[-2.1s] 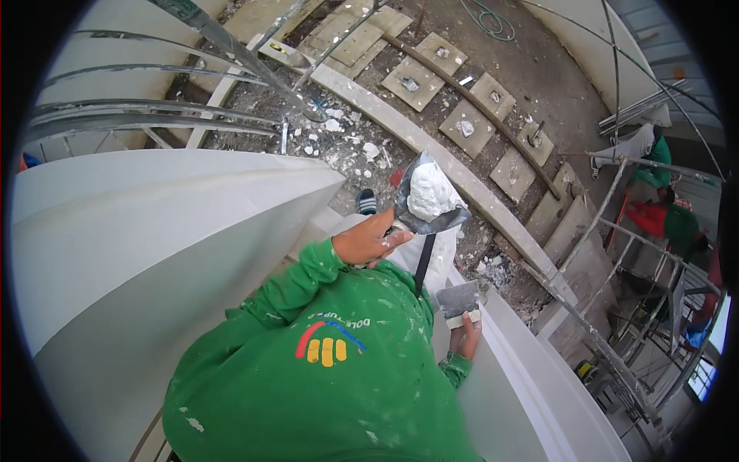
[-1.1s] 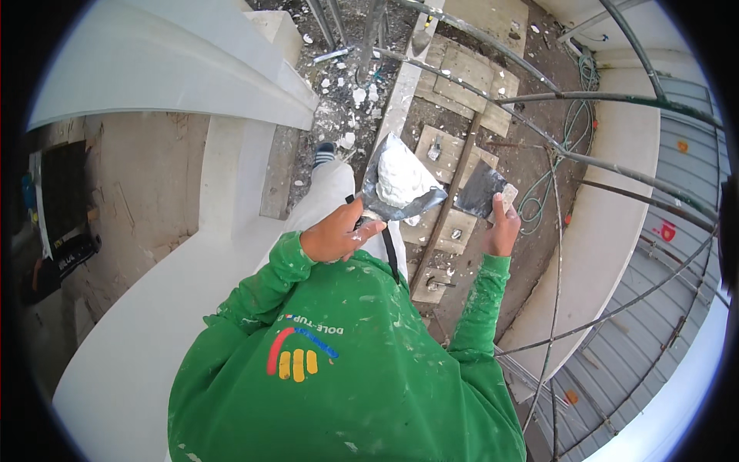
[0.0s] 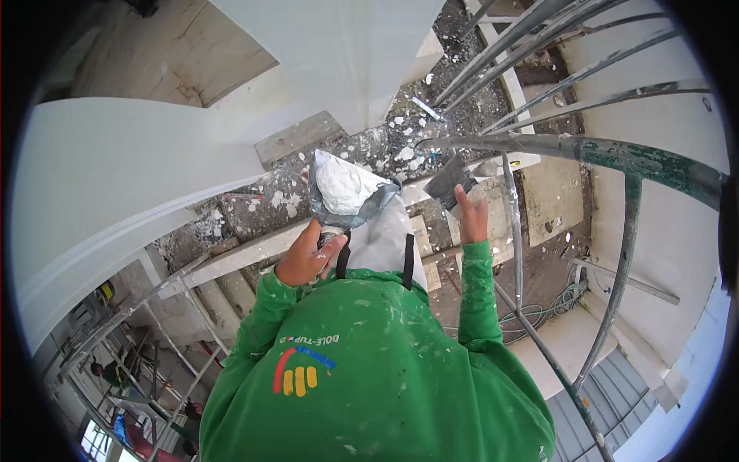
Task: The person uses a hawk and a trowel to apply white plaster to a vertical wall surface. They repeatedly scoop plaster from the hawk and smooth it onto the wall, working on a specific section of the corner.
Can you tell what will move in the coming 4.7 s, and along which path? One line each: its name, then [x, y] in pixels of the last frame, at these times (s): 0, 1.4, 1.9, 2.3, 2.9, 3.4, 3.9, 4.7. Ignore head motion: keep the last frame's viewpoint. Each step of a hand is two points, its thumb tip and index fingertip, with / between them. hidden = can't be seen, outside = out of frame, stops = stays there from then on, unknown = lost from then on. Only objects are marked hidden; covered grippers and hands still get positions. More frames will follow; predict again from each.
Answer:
wide metal putty knife (hawk) with handle: [342, 204] [259, 158] [282, 145] [278, 143] [274, 152] [275, 150] [273, 154] [330, 178]
small rectangular steel scraper with wooden grip: [451, 184] [313, 156] [354, 152] [381, 134] [387, 121] [376, 122] [376, 127] [343, 170]
left hand: [341, 241]/[340, 218] [270, 175]/[267, 164] [289, 158]/[288, 155] [286, 157]/[286, 155] [282, 166]/[282, 164] [283, 164]/[282, 163] [280, 166]/[280, 166] [310, 184]/[322, 173]
right hand: [457, 192]/[460, 194] [322, 163]/[314, 156] [358, 156]/[358, 148] [382, 138]/[381, 140] [385, 128]/[388, 125] [371, 125]/[380, 119] [368, 132]/[377, 125] [344, 172]/[338, 163]

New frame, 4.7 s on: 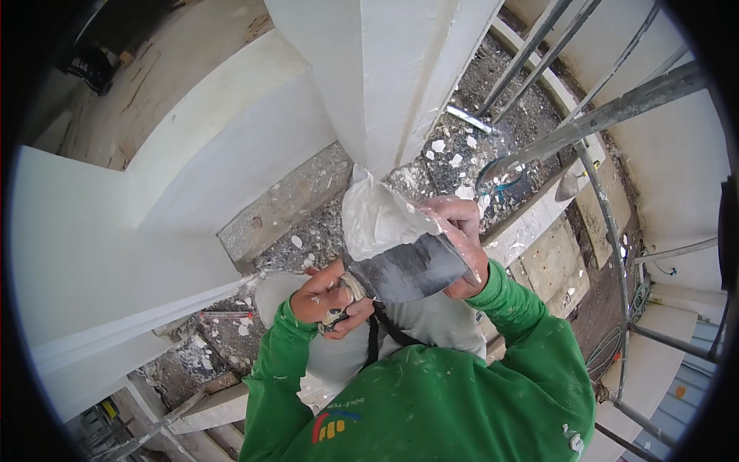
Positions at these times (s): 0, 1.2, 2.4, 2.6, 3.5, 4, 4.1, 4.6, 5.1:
wide metal putty knife (hawk) with handle: [393, 260] [261, 239] [256, 257] [257, 253] [261, 247] [405, 236] [381, 213] [378, 223] [358, 231]
small rectangular steel scraper with wooden grip: [436, 225] [428, 165] [417, 160] [422, 137] [421, 133] [457, 207] [454, 209] [434, 224] [517, 162]
left hand: [339, 289]/[365, 251] [283, 276]/[269, 253] [281, 292]/[272, 279] [282, 291]/[274, 276] [285, 285]/[278, 271] [358, 275]/[384, 248] [355, 265]/[370, 238] [332, 251]/[355, 206] [317, 273]/[356, 275]
right hand: [434, 234]/[421, 203] [437, 164]/[438, 161] [413, 172]/[420, 159] [413, 152]/[425, 138] [412, 149]/[426, 135] [454, 222]/[435, 192] [457, 204]/[441, 180] [437, 225]/[411, 206] [523, 211]/[515, 167]

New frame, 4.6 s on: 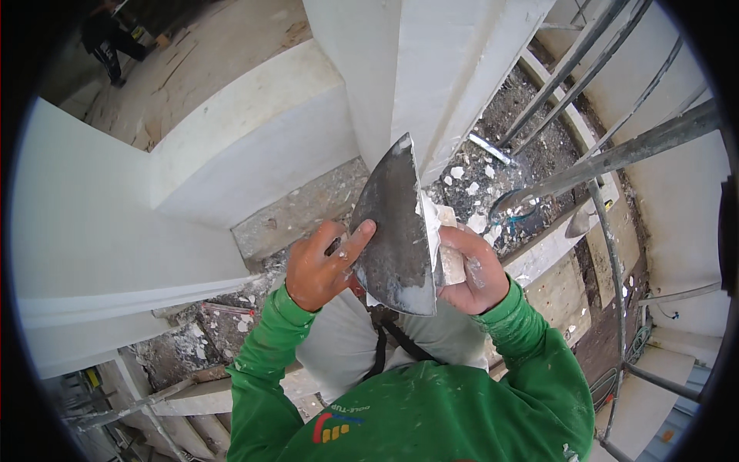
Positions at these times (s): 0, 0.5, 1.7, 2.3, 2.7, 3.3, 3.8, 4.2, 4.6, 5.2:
wide metal putty knife (hawk) with handle: [390, 240] [371, 245] [360, 231] [428, 272] [427, 272] [426, 257] [341, 193] [387, 216] [362, 236] [406, 260]
small rectangular steel scraper with wooden grip: [443, 247] [525, 198] [389, 237] [456, 201] [476, 244] [478, 209] [473, 193] [438, 202] [530, 226] [461, 226]
left hand: [344, 261]/[372, 222] [326, 280]/[363, 287] [378, 287]/[375, 260] [388, 300]/[374, 296] [389, 311]/[394, 310] [382, 297]/[404, 272] [348, 252]/[347, 216] [383, 280]/[382, 250] [334, 284]/[332, 278] [366, 314]/[387, 291]
right hand: [446, 248]/[424, 229] [526, 243]/[523, 202] [409, 244]/[397, 247] [462, 133]/[443, 128] [462, 208]/[452, 209] [434, 204]/[411, 193] [479, 222]/[477, 216] [443, 235]/[432, 235] [521, 224]/[533, 198] [450, 193]/[446, 206]

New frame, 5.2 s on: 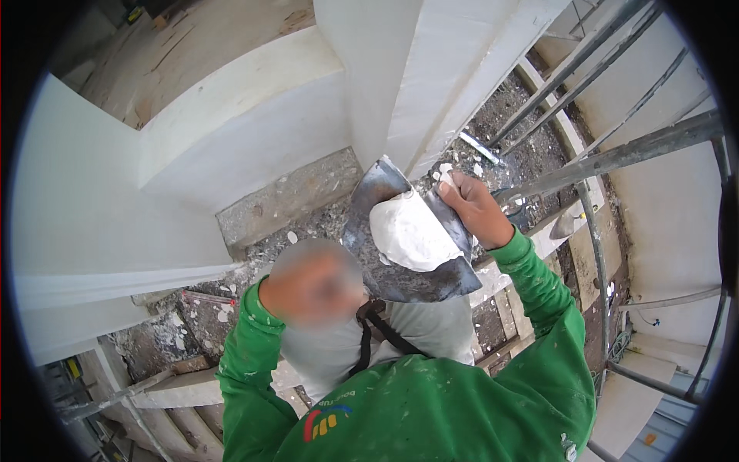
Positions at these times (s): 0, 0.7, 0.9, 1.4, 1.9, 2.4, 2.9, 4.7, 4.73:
wide metal putty knife (hawk) with handle: [398, 245] [349, 198] [350, 187] [351, 189] [295, 249] [261, 237] [261, 239] [268, 234] [270, 236]
small rectangular steel scraper with wooden grip: [451, 215] [465, 184] [435, 199] [443, 194] [509, 168] [444, 163] [453, 157] [468, 143] [476, 143]
left hand: [357, 299]/[377, 276] [343, 264]/[348, 233] [349, 253]/[353, 228] [362, 255]/[361, 238] [317, 283]/[311, 261] [285, 277]/[273, 256] [288, 279]/[275, 262] [293, 277]/[284, 260] [295, 279]/[287, 262]
right hand: [442, 181]/[436, 195] [469, 201]/[470, 191] [453, 228]/[442, 216] [462, 191]/[465, 185] [515, 182]/[522, 181] [452, 166]/[456, 162] [458, 160]/[462, 160] [477, 145]/[481, 144] [484, 148]/[487, 148]

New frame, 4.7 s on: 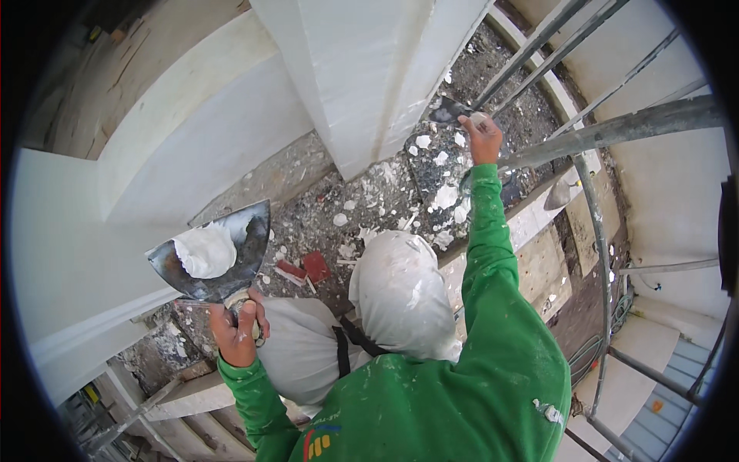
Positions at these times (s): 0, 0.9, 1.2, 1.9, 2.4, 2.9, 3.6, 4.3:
wide metal putty knife (hawk) with handle: [218, 260] [273, 225] [240, 228] [226, 244] [236, 232] [226, 240] [240, 227] [281, 206]
small rectangular steel scraper with wooden grip: [454, 113] [487, 139] [425, 163] [403, 140] [424, 107] [407, 154] [427, 101] [470, 155]
left hand: [250, 304]/[241, 284] [266, 293]/[273, 254] [249, 273]/[245, 241] [239, 287]/[234, 258] [247, 275]/[247, 249] [239, 284]/[238, 257] [251, 276]/[254, 250] [289, 286]/[287, 250]
right hand: [463, 118]/[468, 117] [495, 137]/[491, 133] [438, 159]/[435, 160] [419, 139]/[415, 138] [451, 104]/[446, 105] [423, 157]/[421, 156] [457, 97]/[451, 94] [479, 192]/[483, 186]

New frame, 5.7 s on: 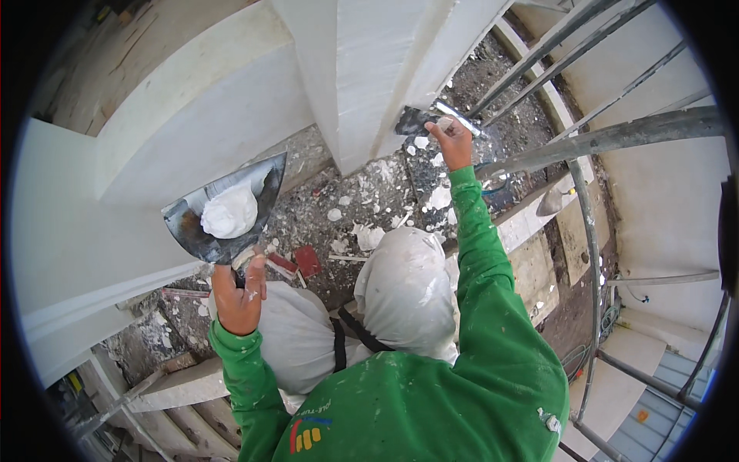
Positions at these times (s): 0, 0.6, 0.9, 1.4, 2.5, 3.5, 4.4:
wide metal putty knife (hawk) with handle: [230, 222] [232, 222] [230, 217] [226, 223] [223, 225] [275, 215] [198, 225]
small rectangular steel scraper with wooden grip: [419, 121] [431, 129] [412, 120] [417, 139] [427, 128] [458, 156] [399, 149]
left hand: [256, 259]/[250, 242] [258, 261]/[250, 242] [257, 258]/[250, 239] [252, 262]/[248, 246] [252, 265]/[246, 250] [256, 279]/[272, 234] [214, 265]/[212, 240]
right hand: [429, 124]/[435, 127] [442, 133]/[447, 134] [424, 122]/[431, 120] [426, 143]/[432, 142] [435, 130]/[440, 130] [466, 142]/[467, 139] [412, 151]/[410, 148]

